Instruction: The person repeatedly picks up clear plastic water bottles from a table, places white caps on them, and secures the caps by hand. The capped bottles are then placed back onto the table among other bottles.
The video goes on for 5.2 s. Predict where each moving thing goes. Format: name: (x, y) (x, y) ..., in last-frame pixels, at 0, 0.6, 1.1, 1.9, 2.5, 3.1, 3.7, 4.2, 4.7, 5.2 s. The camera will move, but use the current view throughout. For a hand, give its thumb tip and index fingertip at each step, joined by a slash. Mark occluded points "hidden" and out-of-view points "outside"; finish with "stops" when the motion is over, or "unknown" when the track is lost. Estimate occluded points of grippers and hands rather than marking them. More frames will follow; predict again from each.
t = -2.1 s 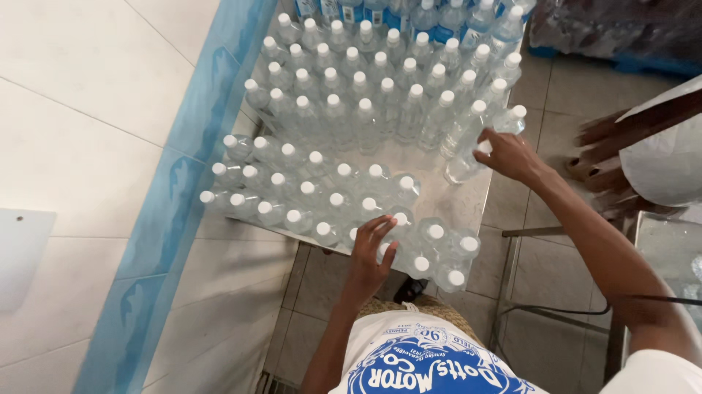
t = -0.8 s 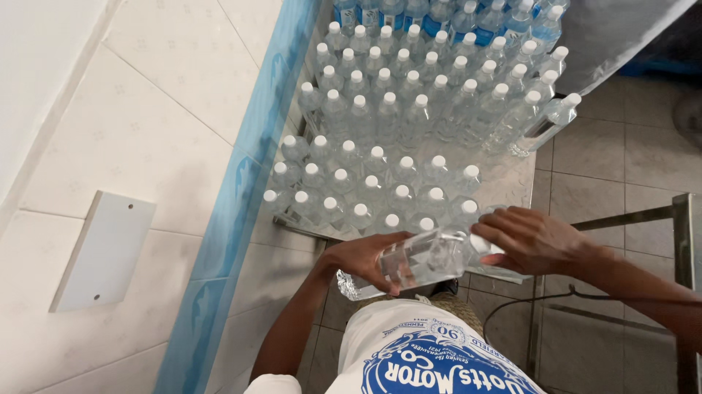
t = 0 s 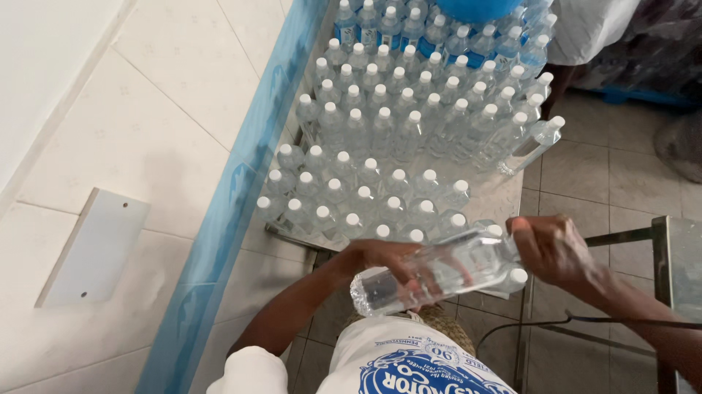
clear water bottle with white cap: (437, 270) (572, 131) (489, 196) hidden hidden (481, 197) stops
clear water bottle with white cap: (310, 117) (310, 117) (310, 117) (296, 102) (278, 84) (401, 172) (465, 193) (480, 198) (480, 186) (581, 142)
left hand: (412, 287)/(463, 277) (552, 180)/(558, 100) (391, 210)/(379, 187) (324, 210)/(328, 188) (310, 163)/(266, 118) (408, 217)/(428, 158) (438, 235)/(469, 188) (440, 244)/(480, 206) (443, 231)/(480, 227) (546, 175)/(606, 155)
right hand: (521, 227)/(520, 255) (624, 113)/(620, 105) (487, 198)/(486, 190) (319, 105)/(320, 89) (308, 103)/(314, 80) (461, 194)/(484, 227) (505, 214)/(522, 251) (504, 228)/(511, 251) (543, 215)/(532, 239) (641, 172)/(618, 193)

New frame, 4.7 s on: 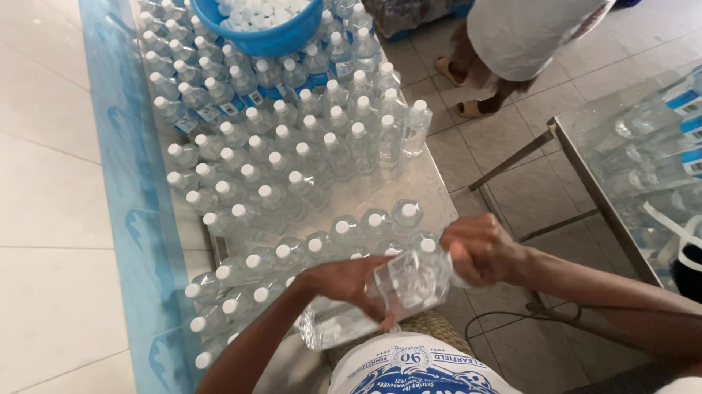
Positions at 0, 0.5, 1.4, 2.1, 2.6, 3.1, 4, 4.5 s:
clear water bottle with white cap: (378, 295) (447, 171) (421, 204) (369, 262) stops
clear water bottle with white cap: (226, 225) (226, 225) (226, 225) (231, 214) (166, 277) (269, 300) (284, 364) (277, 314)
left hand: (382, 321)/(415, 276) (444, 173)/(478, 140) (295, 277)/(279, 252) (274, 327)/(260, 304) (239, 272)/(130, 262) (288, 325)/(261, 267) outside/(311, 322) (304, 331)/(270, 277)
right hand: (457, 250)/(464, 264) (515, 136)/(509, 156) (434, 210)/(430, 191) (229, 216)/(218, 201) (204, 269)/(189, 253) (299, 245)/(339, 264) (337, 338)/(329, 300) (311, 249)/(320, 250)

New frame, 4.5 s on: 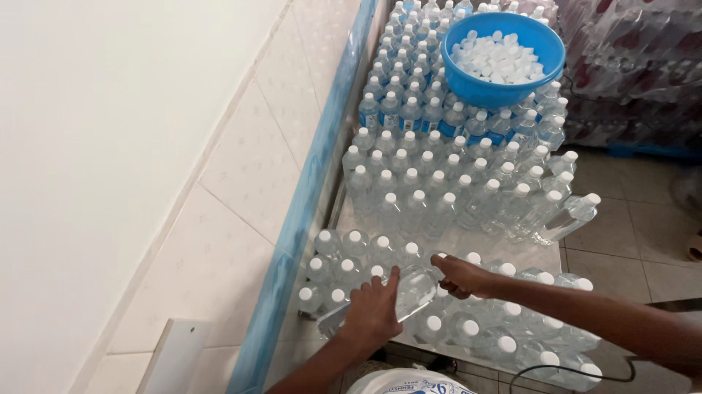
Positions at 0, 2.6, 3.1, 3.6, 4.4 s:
clear water bottle with white cap: (384, 300) (350, 222) stops

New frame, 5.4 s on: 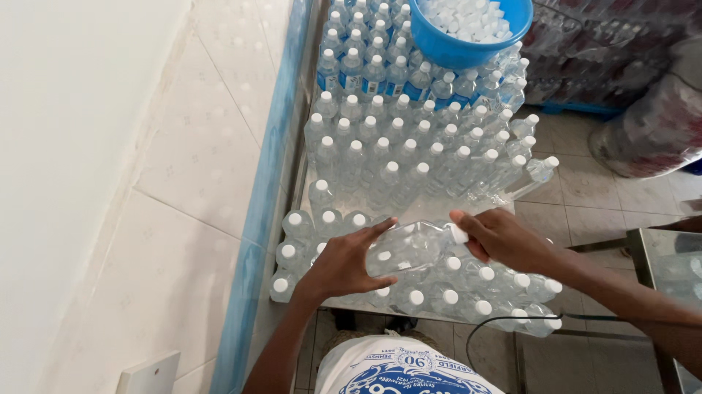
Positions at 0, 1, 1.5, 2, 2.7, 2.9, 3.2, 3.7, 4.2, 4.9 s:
clear water bottle with white cap: (321, 197) (321, 197) (321, 197) (324, 199) (306, 198) stops
clear water bottle with white cap: (395, 250) (385, 308) (401, 202) (349, 175) (330, 196) stops
clear water bottle with white cap: (386, 185) (386, 185) (386, 185) (386, 185) (386, 185) (384, 183) (381, 181) (420, 192) (407, 272) (421, 284)
left hand: (397, 286)/(397, 218) (390, 315)/(413, 302) (402, 227)/(406, 173) (343, 194)/(324, 163) (309, 196)/(314, 185) (315, 200)/(309, 176) (353, 205)/(339, 176) (412, 236)/(398, 177) (398, 312)/(405, 245) (408, 318)/(425, 260)
right hand: (454, 228)/(475, 241) (435, 241)/(455, 255) (449, 162)/(444, 175) (342, 150)/(354, 145) (328, 189)/(331, 181) (371, 169)/(379, 157) (384, 179)/(385, 169) (472, 201)/(465, 169) (461, 234)/(478, 256) (466, 251)/(498, 272)

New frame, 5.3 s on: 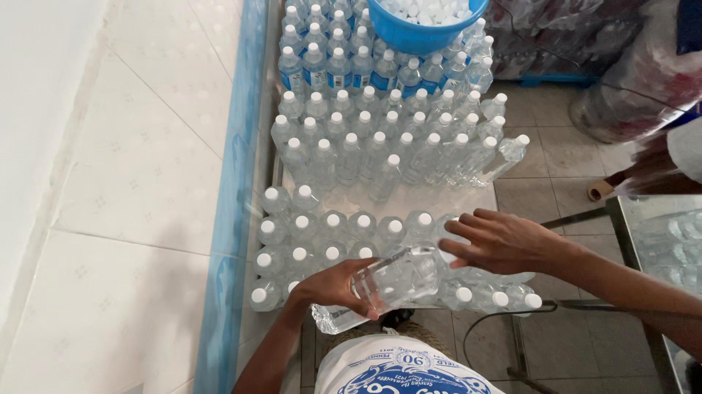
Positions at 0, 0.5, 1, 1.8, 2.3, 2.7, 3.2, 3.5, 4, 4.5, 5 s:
clear water bottle with white cap: (384, 287) (388, 299) (383, 273) (343, 184) (337, 199) stops
clear water bottle with white cap: (386, 178) (386, 178) (386, 178) hidden hidden (385, 184) (412, 214) (413, 235) (410, 258) (397, 304) (423, 226)
left hand: (374, 314)/(394, 268) (368, 319)/(409, 297) (393, 298)/(386, 242) (311, 247)/(285, 218) (333, 267)/(318, 238) (366, 251)/(348, 217) (417, 244)/(407, 182) (418, 268)/(414, 201) (404, 298)/(405, 230) (381, 337)/(412, 281) (429, 254)/(417, 205)
right hand: (452, 269)/(441, 239) (446, 263)/(452, 254) (433, 207)/(456, 228) (340, 171)/(343, 162) (370, 165)/(373, 153) (391, 177)/(392, 166) (466, 214)/(459, 176) (460, 217)/(490, 216) (461, 238)/(466, 244) (470, 306)/(468, 273) (461, 172)/(485, 196)

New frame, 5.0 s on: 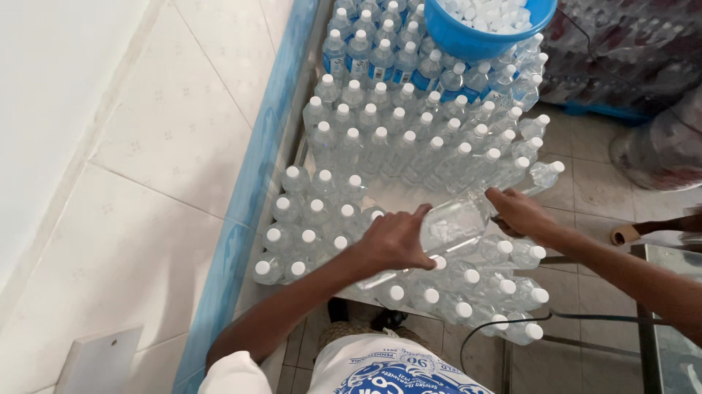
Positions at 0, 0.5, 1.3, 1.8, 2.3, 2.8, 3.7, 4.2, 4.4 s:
clear water bottle with white cap: (433, 235) (447, 157) (383, 196) stops
clear water bottle with white cap: (400, 155) (400, 155) (400, 155) (411, 154) (429, 228) (420, 226) (399, 271) (415, 298) (431, 267)
left hand: (434, 265)/(432, 214) (440, 194)/(437, 129) (349, 250)/(343, 221) (385, 247)/(370, 209) (440, 229)/(438, 212) (428, 223)/(430, 215) (397, 287)/(422, 265) (398, 311)/(435, 308) (438, 286)/(430, 240)
right hand: (483, 189)/(503, 218) (485, 138)/(484, 137) (405, 147)/(410, 135) (423, 150)/(426, 137) (489, 153)/(489, 133) (487, 198)/(482, 183) (460, 226)/(487, 252) (492, 277)/(498, 289) (499, 224)/(510, 252)

